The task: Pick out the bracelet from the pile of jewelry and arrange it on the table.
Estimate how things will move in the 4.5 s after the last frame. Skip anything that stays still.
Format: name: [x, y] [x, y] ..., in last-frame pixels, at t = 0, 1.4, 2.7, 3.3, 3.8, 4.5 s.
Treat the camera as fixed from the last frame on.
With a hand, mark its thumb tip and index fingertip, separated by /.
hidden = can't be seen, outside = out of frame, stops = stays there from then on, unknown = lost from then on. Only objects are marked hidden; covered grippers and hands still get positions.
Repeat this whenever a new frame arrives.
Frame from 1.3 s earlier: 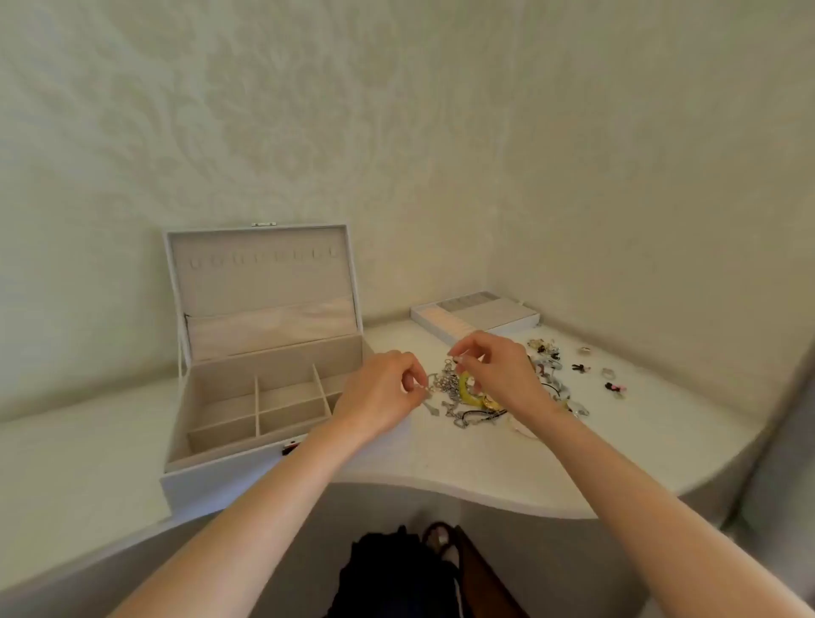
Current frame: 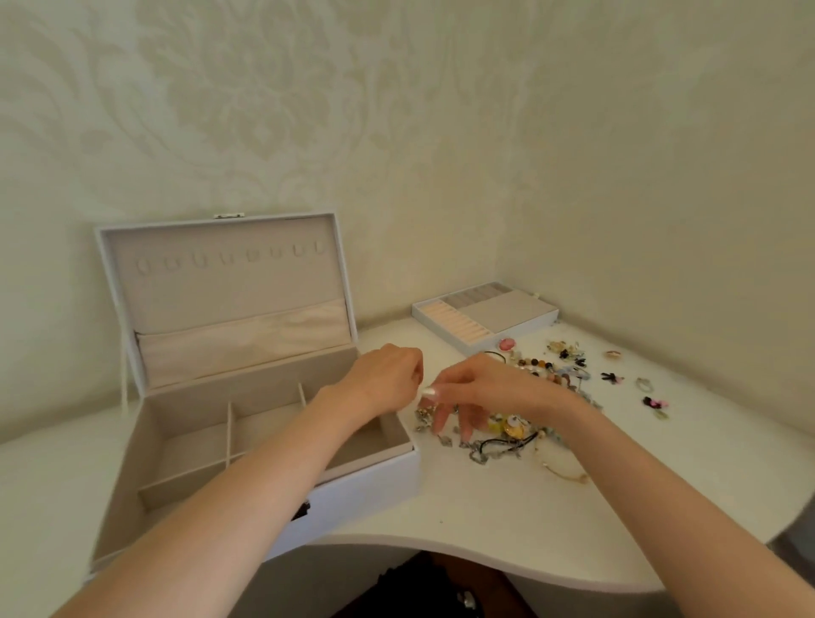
open jewelry box: [248, 401] [115, 398] stops
yellow bead bracelet: [512, 427] [492, 413] [363, 383] [374, 389] stops
pale blue bead bracelet: hidden hidden [565, 393] [483, 340] [386, 400] [359, 386]
left hand: [412, 365]/[420, 372] [443, 391]/[436, 389] [340, 365]/[340, 356] [472, 353]/[470, 343] [386, 373]/[387, 384] [352, 358]/[339, 344]
right hand: [422, 394]/[422, 406] [483, 390]/[474, 387] [553, 379]/[565, 387] [487, 328]/[486, 331] [532, 368]/[502, 370] [541, 385]/[518, 383]

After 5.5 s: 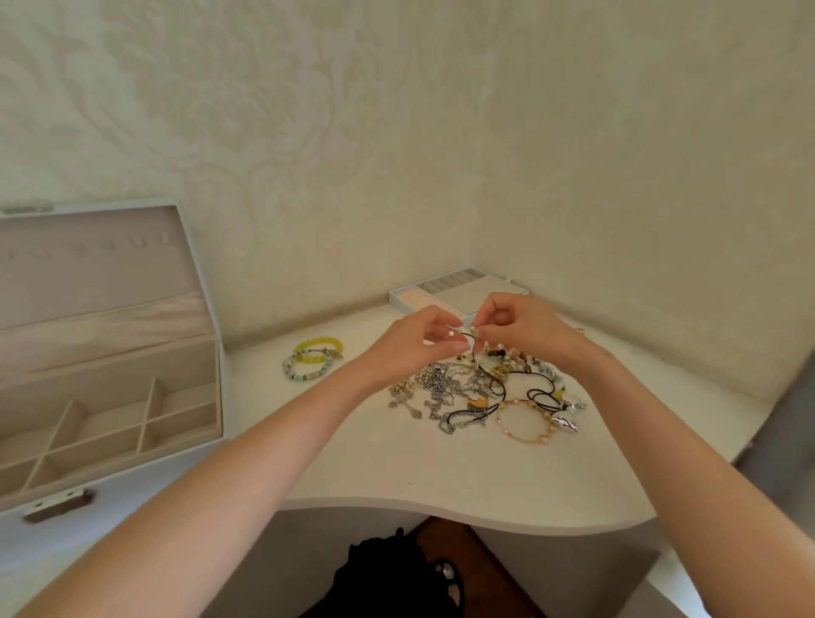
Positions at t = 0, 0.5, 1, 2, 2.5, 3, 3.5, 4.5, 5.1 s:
thin gold and pearl bracelet: [476, 348] [374, 390] [321, 376] hidden hidden [311, 384] stops
gold bracelet with peach beads: [525, 422] [525, 422] [527, 419] [437, 363] [315, 398] stops
multicolored dark bead bracelet: [500, 346] [500, 346] [500, 346] [500, 346] [500, 346] [500, 346] [500, 346] [508, 346] [484, 311]
left hand: [468, 344]/[462, 328] [381, 354]/[382, 363] [323, 352]/[327, 350] [432, 347]/[429, 352] [322, 372]/[326, 377] [318, 363]/[319, 362] [410, 389]/[410, 359] [439, 382]/[437, 363] [477, 334]/[460, 301]
right hand: [474, 335]/[475, 331] [511, 401]/[502, 392] [509, 402]/[508, 397] [458, 347]/[452, 341] [454, 346]/[452, 348] [471, 337]/[468, 339] [506, 336]/[500, 334] [514, 341]/[516, 337] [499, 287]/[501, 287]

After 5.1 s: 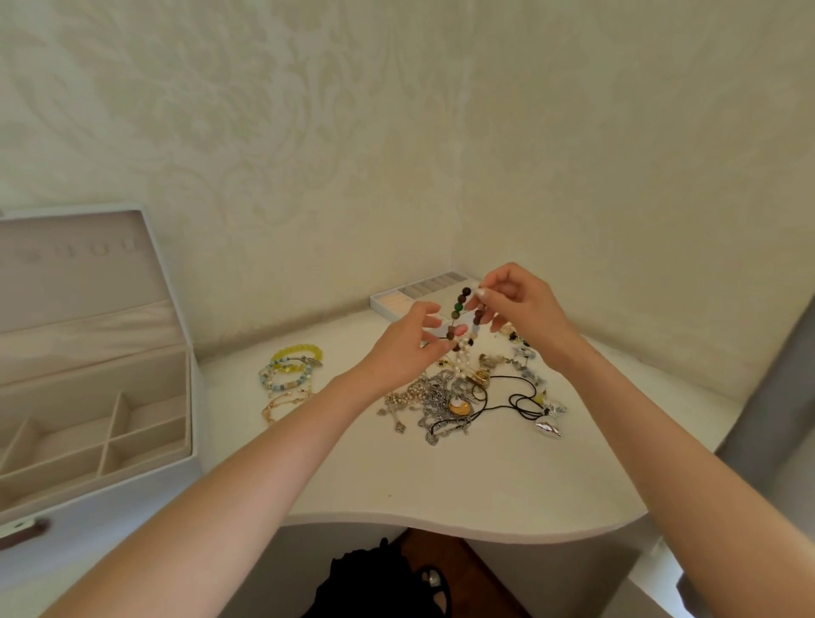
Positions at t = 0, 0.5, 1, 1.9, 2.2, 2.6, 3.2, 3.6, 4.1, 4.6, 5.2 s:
pale blue bead bracelet: [287, 375] [287, 375] [287, 375] [287, 375] [287, 375] [287, 375] [287, 375] [287, 375] [294, 379] [268, 374] [256, 372]
thin gold and pearl bracelet: [288, 395] [288, 395] [288, 395] hidden hidden hidden hidden hidden [296, 396] [276, 394] [263, 396]
gold bracelet with peach beads: [284, 409] [284, 409] [284, 409] [284, 409] [284, 409] [284, 409] [284, 409] [288, 410] [293, 410] [273, 408] [257, 405]
multicolored dark bead bracelet: [465, 317] [438, 317] [434, 323] [297, 430] [294, 430] [290, 437] [290, 437] [290, 437] [290, 435] [268, 429] [249, 430]
white pearl bracelet: [461, 364] [461, 364] [461, 364] [461, 364] [439, 387] [445, 383] [340, 426] [297, 468] [294, 461] [272, 451] [262, 444]
left hand: [458, 340]/[441, 306] [457, 357]/[441, 342] [423, 336]/[426, 345] [312, 407]/[310, 406] [306, 411]/[303, 402] [332, 389]/[326, 381] [354, 401]/[353, 395] [314, 438]/[303, 428] [300, 447]/[308, 360] [280, 443]/[274, 374] [265, 445]/[262, 373]
right hand: [479, 292]/[482, 292] [464, 292]/[465, 297] [458, 309]/[462, 312] [435, 374]/[428, 366] [438, 375]/[435, 374] [442, 354]/[443, 350] [362, 386]/[364, 381] [324, 437]/[317, 426] [311, 452]/[304, 362] [281, 446]/[282, 372] [269, 354]/[284, 350]

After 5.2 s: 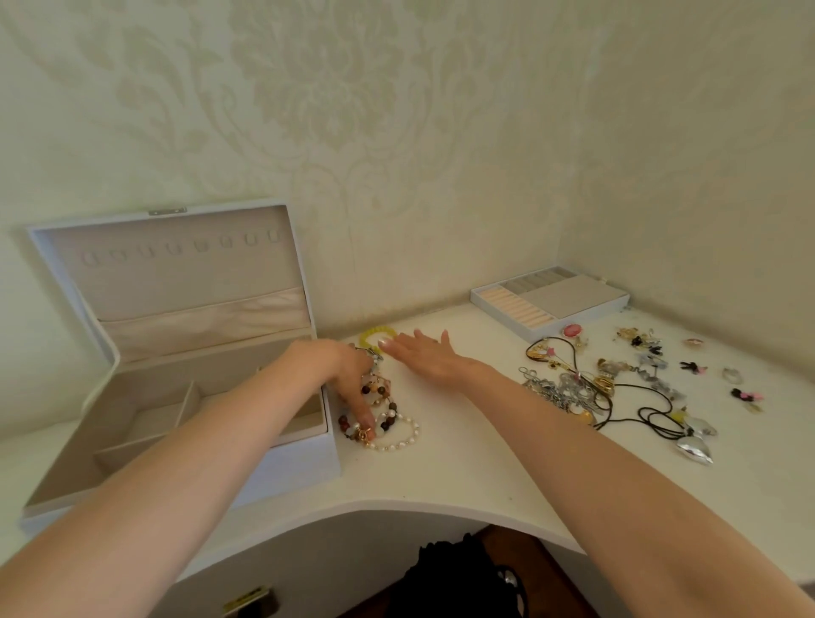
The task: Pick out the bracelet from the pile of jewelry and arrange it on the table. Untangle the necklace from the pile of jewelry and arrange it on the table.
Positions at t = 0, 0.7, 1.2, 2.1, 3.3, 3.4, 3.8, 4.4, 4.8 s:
yellow bead bracelet: [377, 339] [371, 341] [385, 338] [356, 344] stops
pearl rosary necklace with cross: [531, 380] [531, 380] [531, 380] [531, 380] [555, 351] [558, 354] [555, 356] [567, 349] [562, 350]
left hand: [377, 428]/[370, 359] [351, 343]/[363, 338] [388, 347]/[376, 343] [483, 363]/[480, 360] [501, 344]/[500, 348] [500, 345]/[499, 349] [500, 347]/[501, 353] [516, 374]/[516, 371] [510, 361]/[518, 359]
right hand: [381, 342]/[390, 339] [430, 331]/[427, 334] [434, 343]/[428, 347] [507, 351]/[492, 341] [523, 340]/[525, 341] [527, 337]/[526, 336] [526, 363]/[522, 352] [542, 334]/[537, 328] [525, 365]/[532, 363]

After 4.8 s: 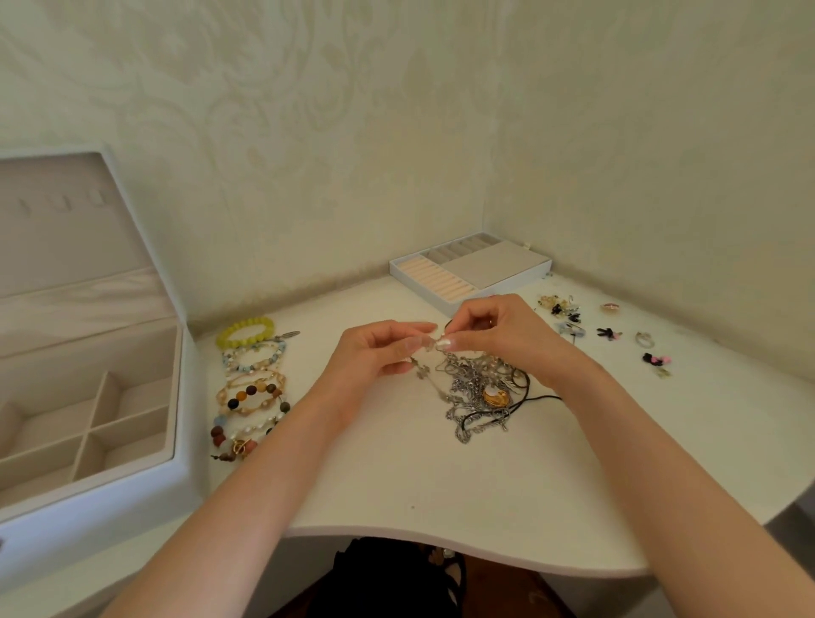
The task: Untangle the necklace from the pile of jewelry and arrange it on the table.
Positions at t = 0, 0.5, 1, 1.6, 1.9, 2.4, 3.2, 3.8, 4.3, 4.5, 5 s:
pearl rosary necklace with cross: [436, 345] [458, 335] [476, 313] [471, 321] [464, 329] [459, 323] [474, 315] [460, 326] [465, 336] [452, 332] [460, 334]
left hand: [421, 342]/[429, 340] [434, 358]/[439, 361] [448, 377]/[454, 377] [447, 351]/[448, 335] [457, 346]/[467, 346] [441, 322]/[457, 324] [467, 342]/[475, 331] [442, 319]/[459, 335] [450, 345]/[457, 333] [435, 329]/[442, 322] [442, 336]/[446, 338]
right hand: [437, 347]/[445, 343] [458, 299]/[460, 305] [475, 275]/[478, 281] [471, 290]/[464, 283] [471, 288]/[467, 279] [457, 300]/[457, 294] [480, 274]/[476, 274] [485, 265]/[481, 267] [451, 305]/[459, 305] [441, 344]/[450, 333] [452, 314]/[459, 314]

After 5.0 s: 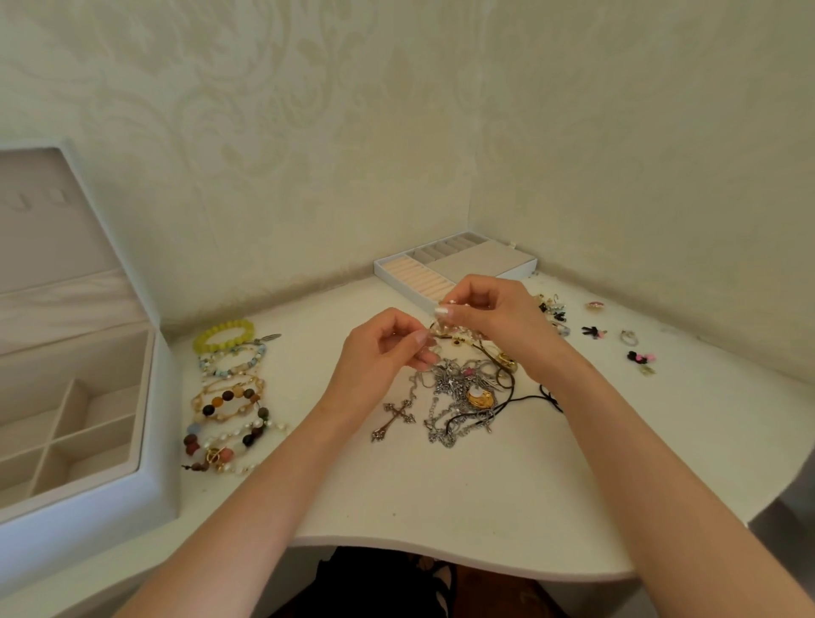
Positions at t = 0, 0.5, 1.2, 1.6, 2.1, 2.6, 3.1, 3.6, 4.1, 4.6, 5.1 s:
pearl rosary necklace with cross: [441, 334] [455, 329] [458, 312] [453, 302] [448, 306] [428, 329] [440, 326] [444, 335] [443, 324] [438, 326] [448, 325]
left hand: [425, 336]/[429, 338] [432, 345]/[432, 353] [447, 373]/[445, 375] [456, 329]/[445, 310] [427, 312]/[438, 316] [418, 326]/[429, 306] [438, 347]/[419, 338] [406, 300]/[443, 345] [397, 296]/[448, 337] [459, 355]/[444, 322] [453, 333]/[456, 355]
right hand: [434, 314]/[441, 313] [445, 300]/[451, 294] [488, 252]/[477, 228] [472, 261]/[465, 221] [480, 258]/[481, 214] [428, 331]/[429, 315] [439, 307]/[442, 306] [436, 308]/[436, 308] [443, 299]/[439, 292] [441, 303]/[439, 297] [452, 281]/[451, 282]

